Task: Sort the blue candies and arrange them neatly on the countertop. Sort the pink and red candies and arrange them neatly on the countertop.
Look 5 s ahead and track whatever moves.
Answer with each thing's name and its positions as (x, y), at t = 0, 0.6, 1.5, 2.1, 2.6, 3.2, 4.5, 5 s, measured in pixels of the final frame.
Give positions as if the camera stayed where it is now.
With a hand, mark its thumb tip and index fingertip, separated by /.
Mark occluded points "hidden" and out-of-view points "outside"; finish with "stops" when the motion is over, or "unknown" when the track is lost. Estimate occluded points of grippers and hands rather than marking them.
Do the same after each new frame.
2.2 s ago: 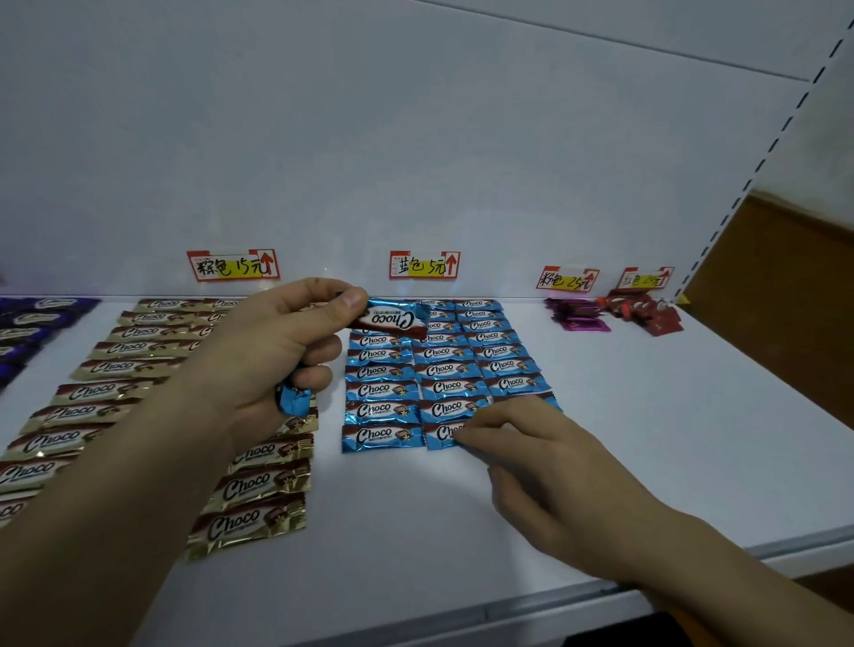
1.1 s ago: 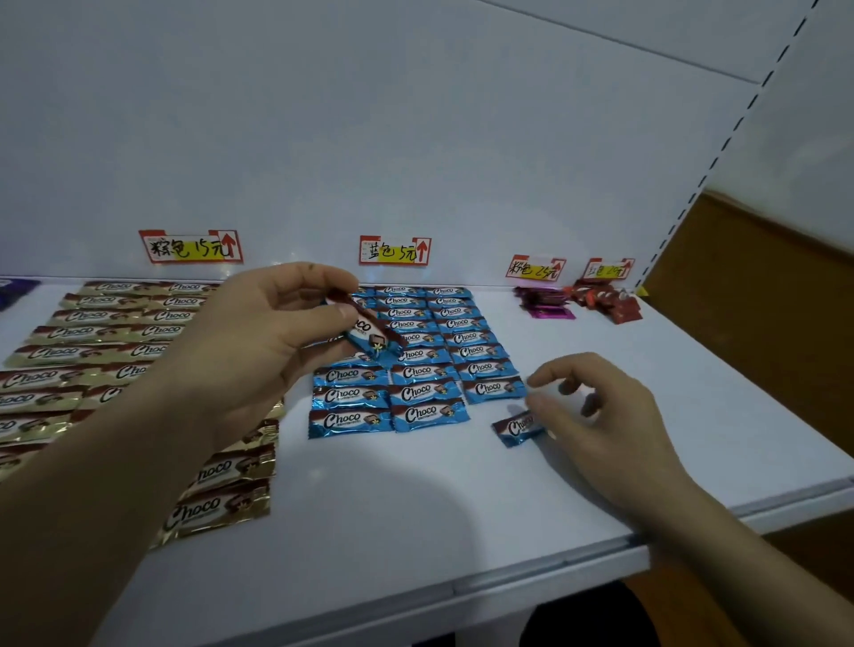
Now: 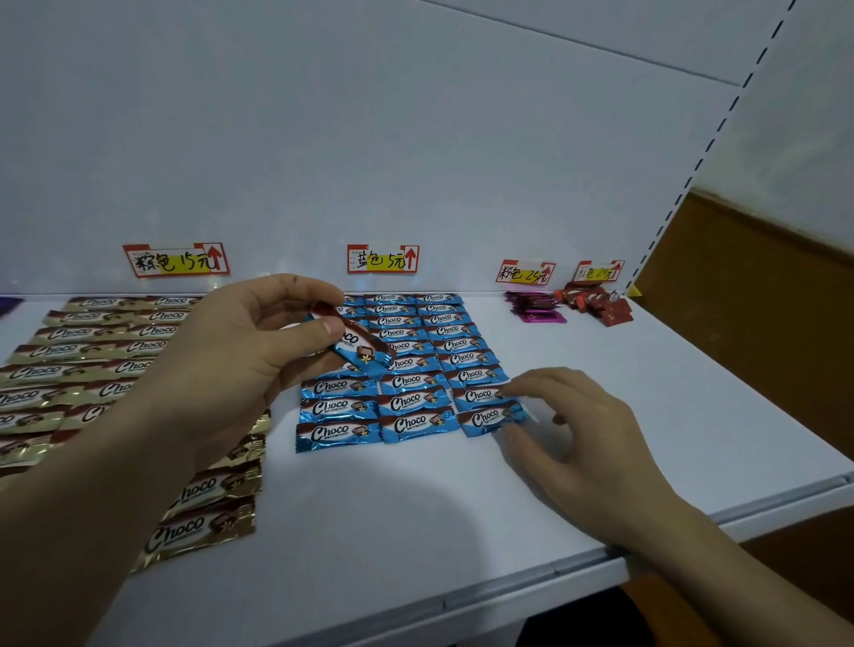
blue Choco candy: (354, 341) (356, 344) (358, 447) (399, 462) (408, 455) (429, 453) stops
left hand: (332, 319)/(344, 297) (332, 320)/(344, 299) (318, 298)/(327, 298) (344, 339)/(355, 322) (352, 351)/(362, 331) (356, 356)/(368, 336) (570, 318)/(551, 295) (556, 320)/(536, 311)
right hand: (500, 427)/(498, 395) (495, 440)/(495, 413) (385, 438)/(381, 435) (423, 503)/(407, 474) (426, 502)/(415, 463) (494, 438)/(481, 414) (600, 305)/(584, 297) (628, 299)/(622, 299)

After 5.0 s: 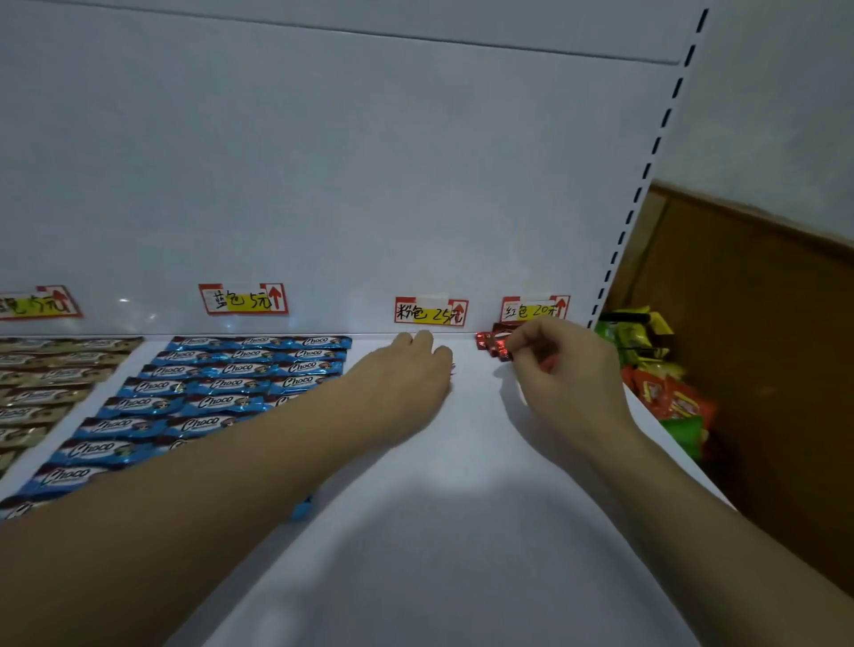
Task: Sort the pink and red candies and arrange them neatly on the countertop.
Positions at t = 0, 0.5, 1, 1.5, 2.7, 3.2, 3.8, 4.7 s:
bunch of pink candies: (419, 344) (370, 332) (293, 332) (268, 325) (266, 326) (271, 325) (284, 350) (297, 353)
pink Choco candy: hidden (397, 347) (408, 360) (382, 342) (390, 341) (390, 340) (400, 341) (400, 341)
pink Choco candy: hidden hidden hidden (306, 323) (405, 375) (405, 375) (394, 357) (396, 355)
left hand: (447, 371)/(433, 359) (393, 309)/(402, 318) (293, 272)/(319, 309) (285, 324)/(304, 310) (295, 302)/(297, 315) (300, 303)/(302, 317) (303, 324)/(320, 328) (336, 350)/(337, 329)
right hand: (526, 348)/(506, 348) (404, 360)/(423, 335) (425, 361)/(418, 352) (396, 361)/(397, 351) (412, 339)/(402, 328) (404, 342)/(398, 337) (413, 365)/(399, 356) (379, 330)/(362, 318)

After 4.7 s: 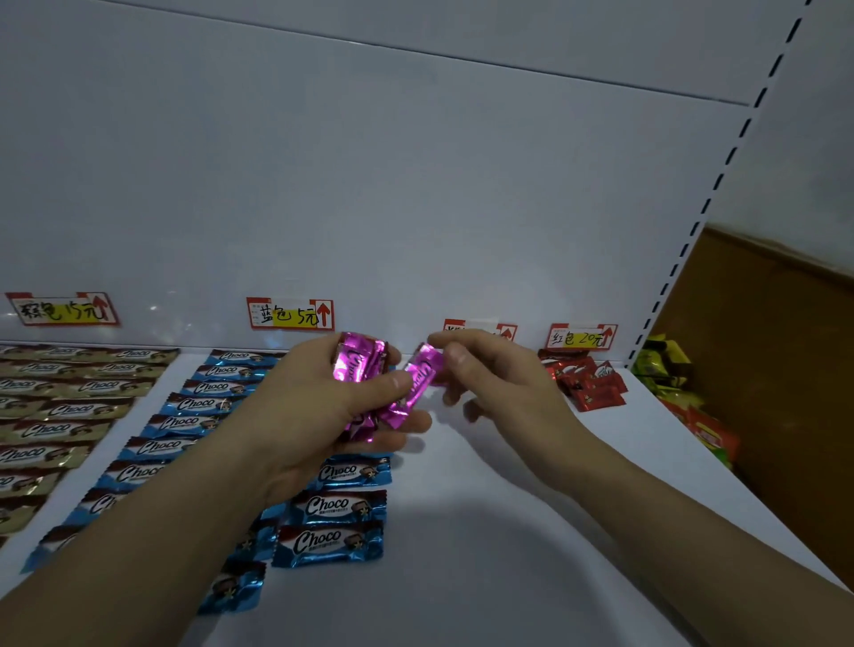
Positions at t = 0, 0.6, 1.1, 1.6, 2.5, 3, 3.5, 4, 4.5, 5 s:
bunch of pink candies: (360, 376) (347, 352) (347, 371) (341, 361) (345, 367) (345, 366) (334, 368) (343, 346) (360, 365) (346, 362)
pink Choco candy: (414, 382) (483, 384) (466, 418) (445, 399) (457, 394) stops
pink Choco candy: hidden hidden hidden hidden (467, 426) (447, 413) (446, 410) (458, 411) stops
pink Choco candy: hidden hidden hidden hidden hidden (364, 375) (385, 364) (486, 375) (460, 451) (454, 441)
pink Choco candy: hidden hidden hidden hidden hidden hidden hidden hidden (375, 380) (398, 361)
left hand: (413, 377)/(408, 353) (391, 348)/(393, 353) (382, 368)/(394, 341) (374, 341)/(374, 342) (379, 340)/(381, 345) (372, 337)/(380, 332) (368, 338)/(378, 343) (391, 344)/(394, 343) (386, 357)/(398, 343) (391, 335)/(385, 335)
right hand: (449, 356)/(429, 342) (499, 378)/(485, 362) (484, 426)/(465, 424) (463, 411)/(447, 391) (482, 419)/(476, 412) (463, 428)/(447, 404) (463, 429)/(446, 398) (515, 376)/(512, 358) (470, 461)/(460, 433) (478, 459)/(461, 437)

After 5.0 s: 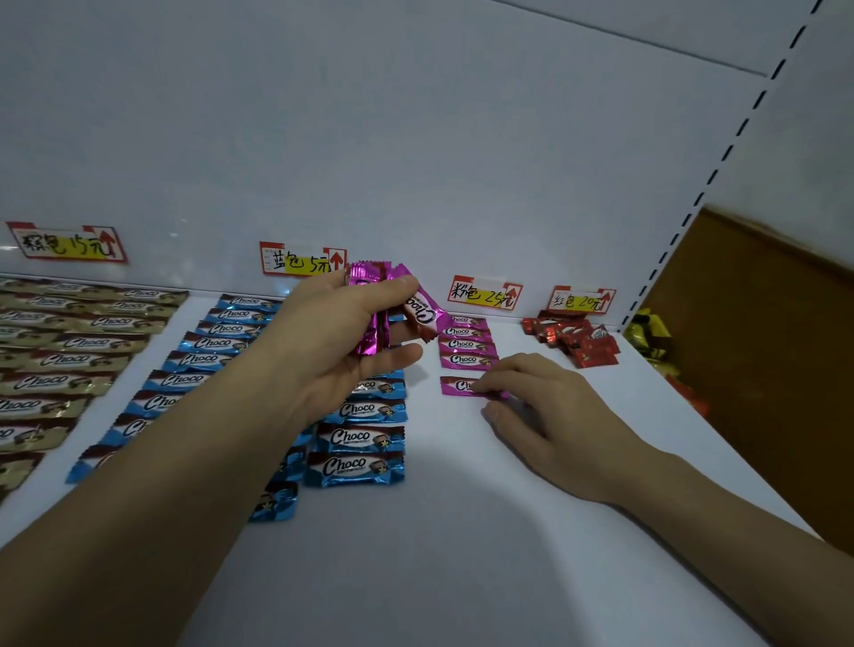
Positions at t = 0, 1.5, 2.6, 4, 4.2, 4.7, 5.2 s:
bunch of pink candies: (372, 304) (404, 320) (385, 318) (422, 328) (409, 323) (407, 324) hidden
pink Choco candy: (422, 306) (505, 424) (465, 397) (479, 395) stops
pink Choco candy: hidden hidden (437, 320) (522, 428) (498, 431) (479, 417) (488, 419)
pink Choco candy: hidden hidden hidden (444, 302) (438, 300) (439, 305) (502, 348)
left hand: (418, 279)/(410, 281) (430, 309)/(442, 302) (424, 293)/(423, 289) (457, 321)/(454, 314) (455, 305)/(452, 309) (434, 310)/(450, 310) (479, 354)/(473, 349)
right hand: (488, 403)/(470, 385) (517, 416)/(484, 387) (494, 428)/(463, 396) (508, 430)/(508, 406) (516, 446)/(497, 431) (514, 447)/(472, 414) (532, 372)/(528, 332)

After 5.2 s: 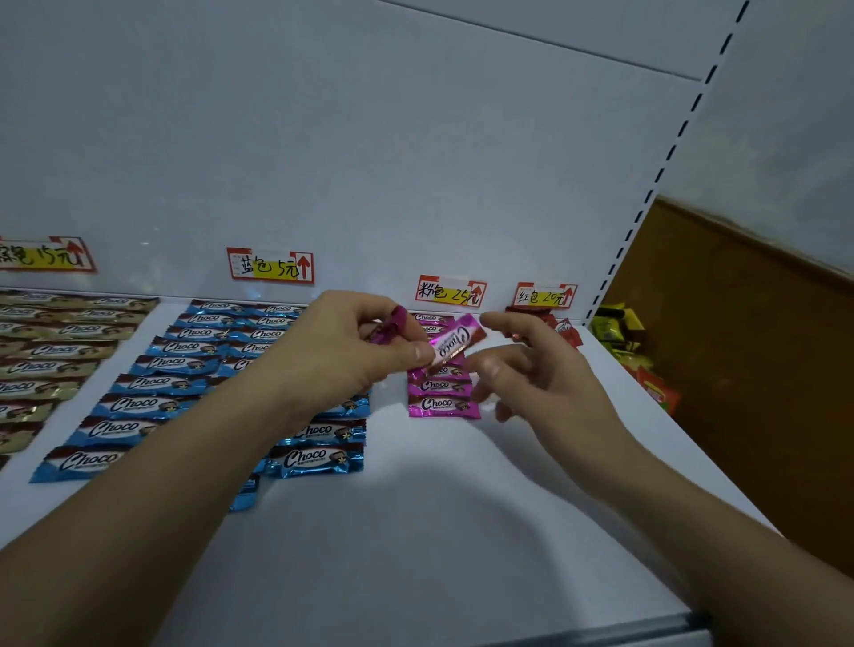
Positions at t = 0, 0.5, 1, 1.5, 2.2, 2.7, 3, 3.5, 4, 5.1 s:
pink Choco candy: (454, 341) (453, 400) (473, 445) (439, 436) (431, 426) (444, 427) stops
pink Choco candy: (390, 326) (382, 308) (375, 290) (360, 308) (378, 318) (410, 335) (456, 351) (452, 472) (435, 456) (450, 454)
bunch of red candies: (547, 324) (547, 324) (547, 324) (547, 324) (547, 324) (547, 324) (547, 324) (547, 324) (547, 324) (575, 339)
left hand: (432, 348)/(426, 343) (457, 360)/(443, 363) (372, 300)/(408, 305) (360, 298)/(402, 297) (382, 290)/(403, 289) (401, 319)/(401, 312) (433, 341)/(426, 348) (411, 375)/(423, 329) (410, 368)/(416, 316) (577, 327)/(547, 327)
right hand: (481, 362)/(478, 326) (465, 416)/(459, 381) (470, 437)/(496, 416) (462, 472)/(439, 441) (460, 476)/(429, 428) (471, 414)/(460, 384) (456, 356)/(460, 330) (481, 481)/(462, 467) (481, 488)/(444, 458) (596, 386)/(574, 380)

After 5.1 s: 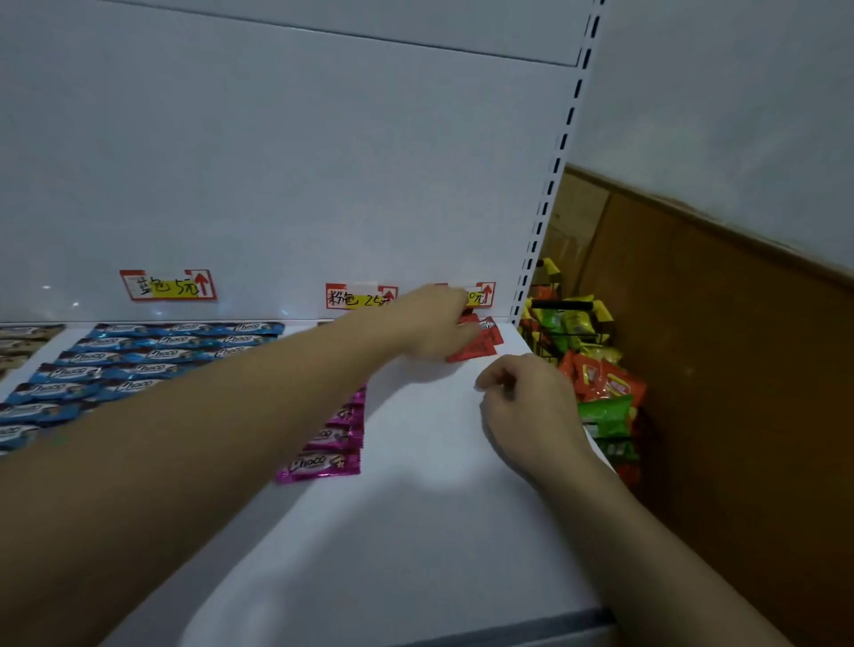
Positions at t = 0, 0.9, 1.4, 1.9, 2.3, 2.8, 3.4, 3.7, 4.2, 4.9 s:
bunch of red candies: (475, 339) (499, 335) (377, 322) (323, 331) (303, 323) (289, 313) (305, 317) (305, 316) (302, 312) (335, 329)
red Choco candy: hidden hidden (442, 364) (462, 330) (450, 354) (431, 325) (438, 324) stops
red Choco candy: hidden hidden hidden (368, 330) (357, 305) (346, 298) (449, 310) (470, 363) (430, 341) (419, 331)
left hand: (480, 326)/(454, 328) (494, 339)/(473, 329) (397, 285)/(401, 311) (364, 325)/(367, 316) (357, 316)/(358, 314) (340, 309)/(333, 299) (348, 316)/(343, 293) (357, 324)/(352, 301) (346, 303)/(354, 294) (378, 335)/(387, 319)
right hand: (498, 386)/(477, 381) (527, 367)/(509, 373) (470, 360)/(452, 346) (451, 322)/(464, 292) (465, 346)/(455, 346) (444, 349)/(440, 330) (463, 322)/(467, 299) (488, 330)/(496, 341) (449, 360)/(444, 330) (444, 306)/(439, 284)

